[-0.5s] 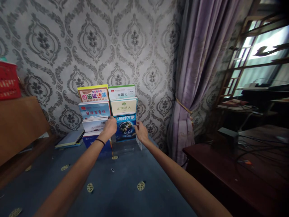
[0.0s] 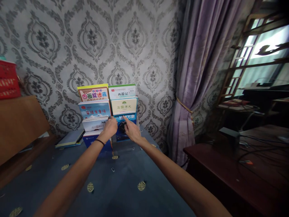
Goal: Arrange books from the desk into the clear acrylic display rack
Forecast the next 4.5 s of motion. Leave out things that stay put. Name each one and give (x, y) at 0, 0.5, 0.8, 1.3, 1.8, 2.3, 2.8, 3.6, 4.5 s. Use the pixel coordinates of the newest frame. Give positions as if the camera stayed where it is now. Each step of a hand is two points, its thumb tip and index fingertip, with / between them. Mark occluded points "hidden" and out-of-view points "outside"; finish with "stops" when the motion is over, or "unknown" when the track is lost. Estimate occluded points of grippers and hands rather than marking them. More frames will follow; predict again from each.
gray notebook with green spine: (70, 138) (70, 138) (70, 138) (70, 138) (70, 138) (70, 138) (70, 138) (65, 138) (61, 150)
left hand: (115, 122)/(112, 119) (116, 124)/(116, 116) (116, 125)/(116, 117) (117, 125)/(116, 118) (117, 127)/(115, 120) (116, 131)/(116, 125) (94, 175)/(97, 177) (72, 145)/(74, 140) (70, 159)/(75, 157)
right hand: (126, 125)/(123, 116) (125, 126)/(124, 116) (127, 127)/(125, 117) (129, 129)/(127, 119) (132, 130)/(129, 120) (133, 134)/(129, 126) (111, 186)/(105, 184) (72, 215)/(67, 215) (71, 210)/(65, 212)

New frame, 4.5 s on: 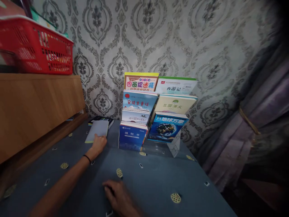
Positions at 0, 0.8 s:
gray notebook with green spine: (98, 131) (102, 190)
left hand: (102, 141)/(105, 140) (114, 178)/(119, 172)
right hand: (105, 189)/(99, 186) (119, 177)/(114, 168)

